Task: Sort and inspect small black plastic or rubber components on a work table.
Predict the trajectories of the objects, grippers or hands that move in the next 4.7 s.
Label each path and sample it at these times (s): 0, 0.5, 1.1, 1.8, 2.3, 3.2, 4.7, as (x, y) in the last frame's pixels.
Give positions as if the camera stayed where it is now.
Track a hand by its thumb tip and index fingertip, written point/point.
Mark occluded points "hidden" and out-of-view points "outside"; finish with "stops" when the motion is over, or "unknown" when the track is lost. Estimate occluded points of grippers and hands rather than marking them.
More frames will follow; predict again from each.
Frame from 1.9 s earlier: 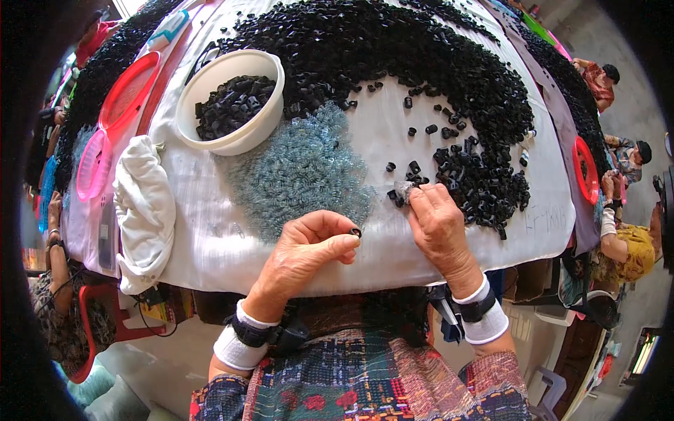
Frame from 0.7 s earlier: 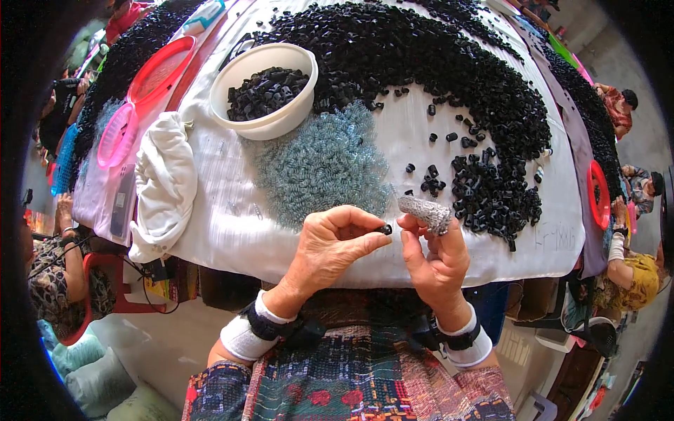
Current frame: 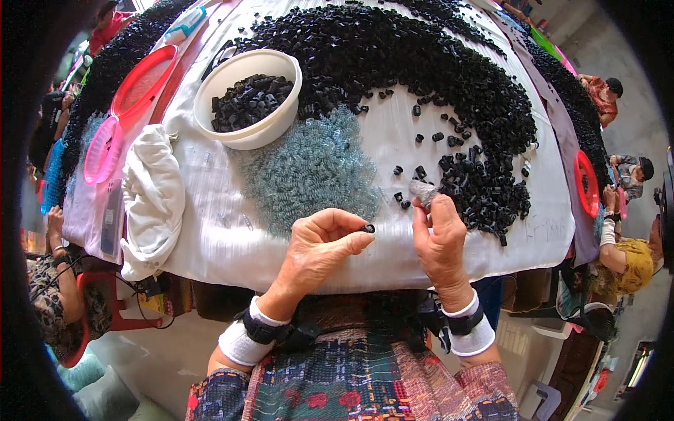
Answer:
small black plastic cap: (370, 228) (369, 231) (376, 230) (374, 230) (376, 227) (374, 228) (391, 247)
left hand: (367, 237)/(363, 225) (368, 241)/(365, 230) (373, 239)/(370, 228) (375, 238)/(370, 230) (374, 235)/(371, 229) (368, 236)/(368, 238) (384, 249)/(384, 249)
right hand: (419, 212)/(423, 204) (411, 208)/(412, 194) (388, 227)/(395, 208) (385, 232)/(391, 219) (384, 235)/(388, 219) (362, 250)/(378, 219) (379, 253)/(395, 252)

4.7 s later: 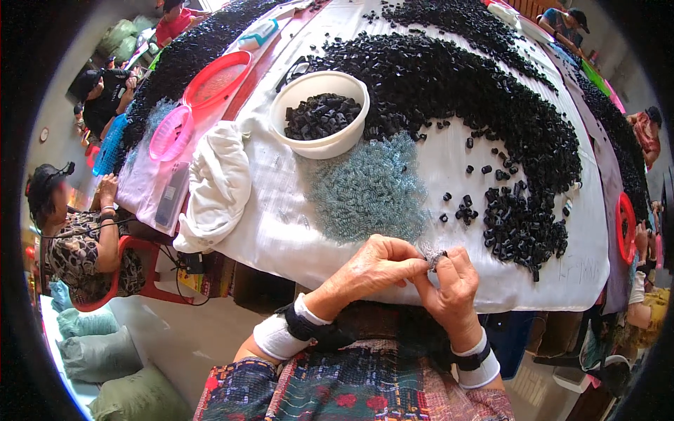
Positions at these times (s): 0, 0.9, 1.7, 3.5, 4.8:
left hand: (423, 265)/(423, 266) (320, 118)/(343, 121) (411, 227)/(419, 231) (417, 252)/(417, 244) (414, 251)/(418, 243)
right hand: (419, 268)/(433, 269) (479, 228)/(484, 222) (473, 204)/(474, 187) (457, 245)/(465, 237) (457, 242)/(460, 224)

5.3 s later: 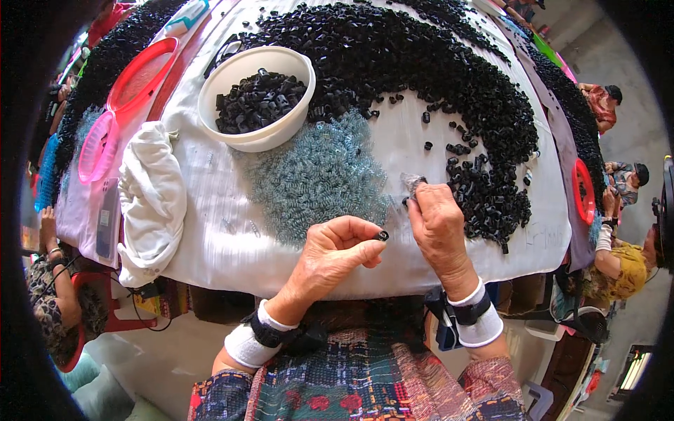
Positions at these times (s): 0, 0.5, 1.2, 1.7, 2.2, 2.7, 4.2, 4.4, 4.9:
right hand: (417, 204)/(416, 190) (416, 212)/(413, 199) (400, 234)/(408, 222) (403, 238)/(409, 230) (395, 250)/(405, 228) (374, 251)/(390, 238) (380, 250)/(399, 248) (382, 246)/(400, 243) (381, 247)/(398, 237)

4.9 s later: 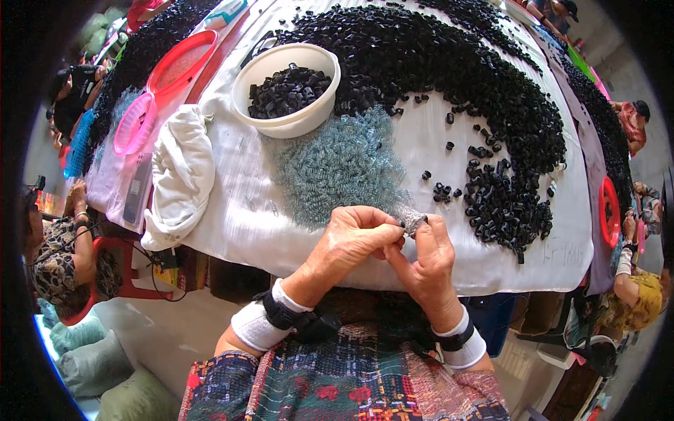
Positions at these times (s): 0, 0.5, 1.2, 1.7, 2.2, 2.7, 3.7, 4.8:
small black plastic cap: (402, 224) (408, 228) (380, 194) hidden hidden hidden hidden hidden
left hand: (396, 228)/(398, 233) (386, 216)/(395, 222) (369, 195)/(377, 197) (280, 92)/(296, 87) (315, 146)/(331, 140) (340, 176)/(353, 175) (352, 184)/(365, 181) (348, 197)/(362, 196)
right hand: (393, 239)/(410, 230) (401, 238)/(418, 234) (447, 220)/(455, 204) (438, 209)/(440, 195) (437, 207)/(438, 192) (448, 198)/(451, 184) (538, 199)/(543, 198) (433, 192)/(430, 175)

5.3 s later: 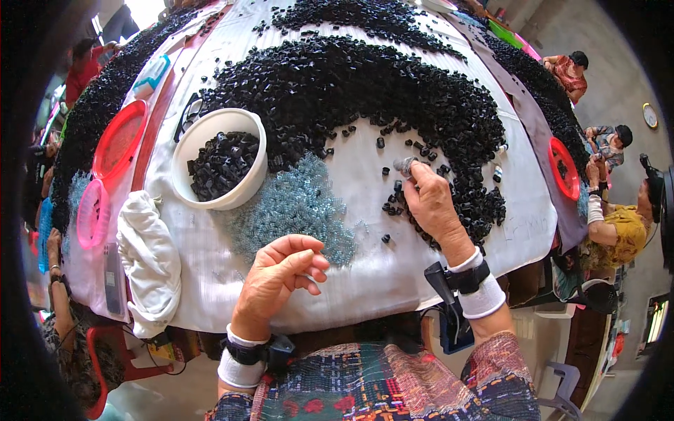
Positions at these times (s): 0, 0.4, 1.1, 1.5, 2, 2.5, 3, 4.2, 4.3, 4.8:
small black plastic cap: hidden hidden hidden hidden hidden (340, 246) (310, 261) (321, 264) (323, 263) (338, 258)
right hand: (407, 185)/(404, 171) (385, 183)/(381, 168) (388, 218)/(379, 206) (425, 191)/(422, 180) (413, 195)/(407, 175) (344, 254)/(347, 224) (349, 264)/(345, 245) (369, 232)/(369, 219) (372, 234)/(371, 220) (370, 259)/(362, 237)

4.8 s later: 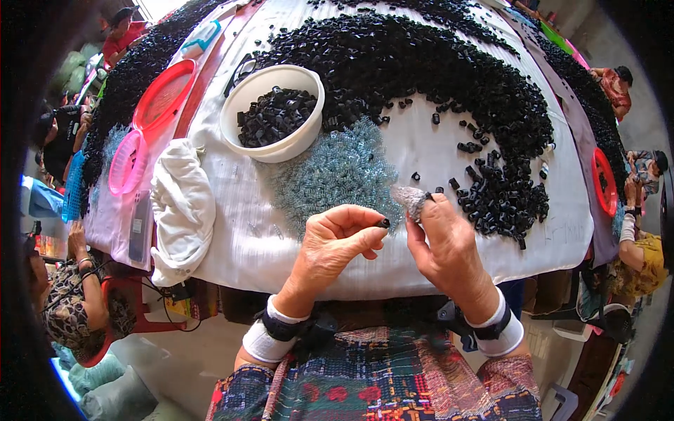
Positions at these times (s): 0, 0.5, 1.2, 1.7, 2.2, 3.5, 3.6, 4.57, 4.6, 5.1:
right hand: (417, 228)/(414, 202) (413, 238)/(406, 215) (444, 207)/(447, 186) (442, 212)/(440, 199) (429, 206)/(422, 194) (405, 231)/(406, 216) (405, 231)/(407, 216) (403, 229)/(406, 216) (403, 230)/(405, 217) (391, 237)/(403, 198)

